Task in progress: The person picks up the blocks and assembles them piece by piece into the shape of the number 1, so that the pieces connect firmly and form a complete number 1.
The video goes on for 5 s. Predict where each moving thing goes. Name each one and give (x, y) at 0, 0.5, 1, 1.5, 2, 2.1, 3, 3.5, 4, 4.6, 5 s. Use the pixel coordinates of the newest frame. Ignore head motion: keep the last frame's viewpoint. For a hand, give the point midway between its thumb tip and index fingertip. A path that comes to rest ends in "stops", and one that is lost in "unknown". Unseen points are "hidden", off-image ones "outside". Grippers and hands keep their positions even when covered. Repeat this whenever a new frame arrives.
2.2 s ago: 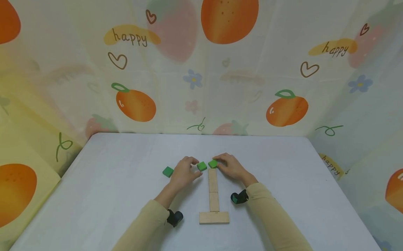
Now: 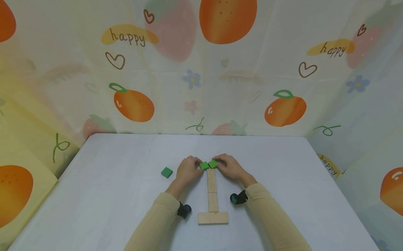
left hand: (198, 166) (199, 166) (199, 166) (199, 166) (198, 165) (198, 165) (183, 170) (167, 169) (163, 171) stops

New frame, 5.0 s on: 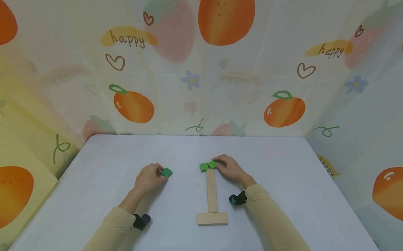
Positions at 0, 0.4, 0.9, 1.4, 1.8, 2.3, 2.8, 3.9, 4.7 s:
dark green square block: (166, 173) (167, 172) (166, 171) (173, 170) (181, 170) (192, 170) (196, 170) (197, 170) hidden
left hand: (161, 174) (161, 174) (162, 173) (168, 172) (177, 172) (186, 172) (190, 171) (192, 171) unknown

